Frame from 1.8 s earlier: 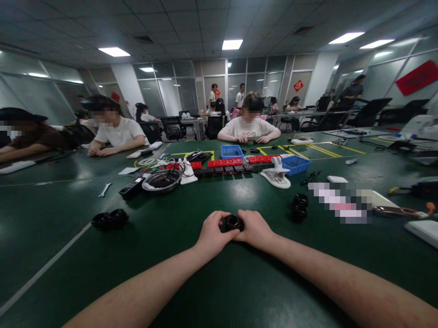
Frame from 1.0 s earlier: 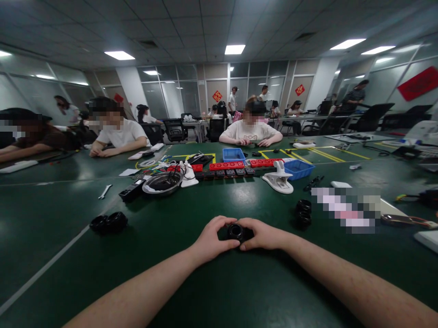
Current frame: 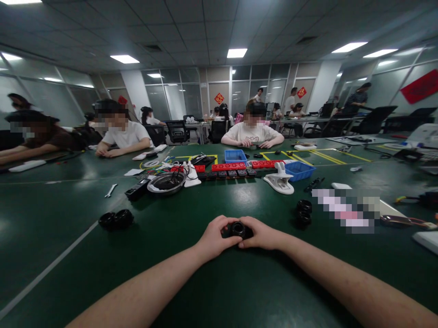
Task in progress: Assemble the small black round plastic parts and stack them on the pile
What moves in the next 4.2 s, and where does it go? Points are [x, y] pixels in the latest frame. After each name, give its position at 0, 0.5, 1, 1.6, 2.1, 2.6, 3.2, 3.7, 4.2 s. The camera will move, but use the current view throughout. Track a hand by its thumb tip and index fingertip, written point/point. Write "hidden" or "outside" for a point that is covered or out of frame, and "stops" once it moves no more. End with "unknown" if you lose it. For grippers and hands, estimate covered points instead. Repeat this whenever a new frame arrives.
right hand: [240, 248]/[232, 228] [246, 244]/[236, 231] [234, 245]/[241, 230] [243, 244]/[234, 229] [243, 243]/[235, 230] [237, 245]/[241, 230] [243, 241]/[234, 230] [243, 241]/[235, 231] [236, 243]/[242, 231]

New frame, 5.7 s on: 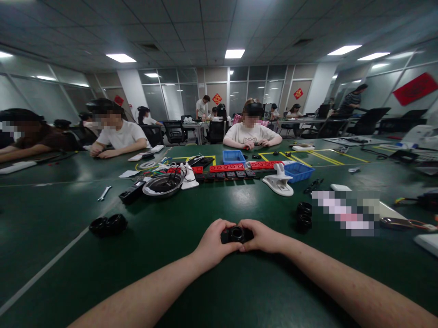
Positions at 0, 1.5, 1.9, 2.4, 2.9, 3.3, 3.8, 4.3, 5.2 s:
right hand: [242, 251]/[240, 235] [241, 251]/[236, 238] [232, 247]/[239, 234] [244, 251]/[234, 236] [245, 253]/[236, 238] [236, 250]/[241, 236] [243, 251]/[234, 237] stops

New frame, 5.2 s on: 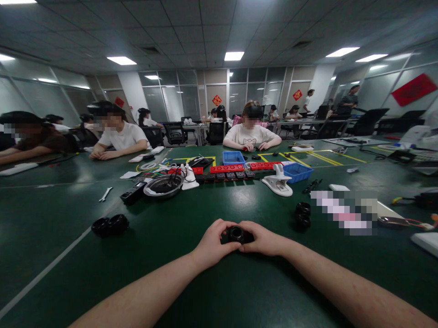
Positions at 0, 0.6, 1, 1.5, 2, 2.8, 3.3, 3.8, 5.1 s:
right hand: [240, 251]/[234, 237] [242, 249]/[235, 237] [239, 254]/[241, 238] [240, 253]/[232, 232] [243, 249]/[235, 237] [232, 246]/[239, 234] [244, 252]/[236, 239] stops

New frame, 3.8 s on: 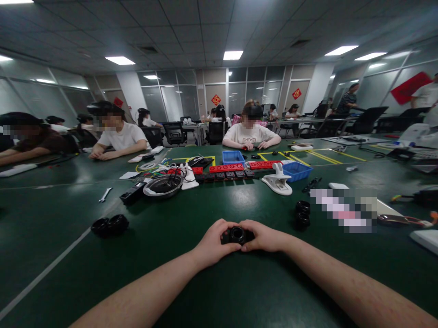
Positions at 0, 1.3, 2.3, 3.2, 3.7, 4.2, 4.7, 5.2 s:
left hand: [240, 247]/[242, 228] [239, 247]/[241, 227] [239, 245]/[239, 227] [239, 245]/[241, 227] [238, 241]/[232, 227] [240, 246]/[236, 230] [241, 244]/[239, 228] [241, 241]/[233, 229]
right hand: [243, 252]/[236, 237] [243, 250]/[234, 238] [238, 253]/[234, 236] [242, 247]/[235, 237] [234, 244]/[241, 235] [239, 250]/[236, 237] [240, 249]/[236, 238] [233, 246]/[240, 235]

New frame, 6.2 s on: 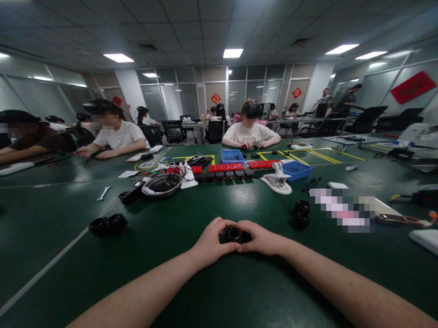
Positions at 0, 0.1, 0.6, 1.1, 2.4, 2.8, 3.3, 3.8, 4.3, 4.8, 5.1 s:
right hand: [238, 251]/[234, 238] [238, 251]/[234, 238] [234, 252]/[238, 235] [241, 253]/[233, 238] [237, 254]/[239, 237] [230, 251]/[233, 231] [241, 252]/[233, 240] [241, 251]/[236, 241] [231, 254]/[236, 235] [242, 251]/[236, 241] [242, 250]/[235, 240]

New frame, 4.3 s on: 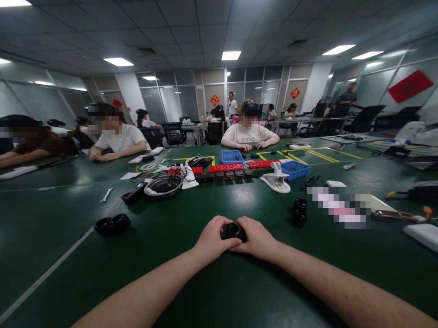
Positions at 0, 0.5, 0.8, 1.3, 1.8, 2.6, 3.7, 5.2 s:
right hand: [232, 249]/[236, 232] [242, 247]/[236, 237] [242, 246]/[235, 237] [233, 244]/[238, 232] [244, 248]/[237, 237] [243, 249]/[239, 236] [240, 247]/[232, 234] [241, 246]/[234, 234]

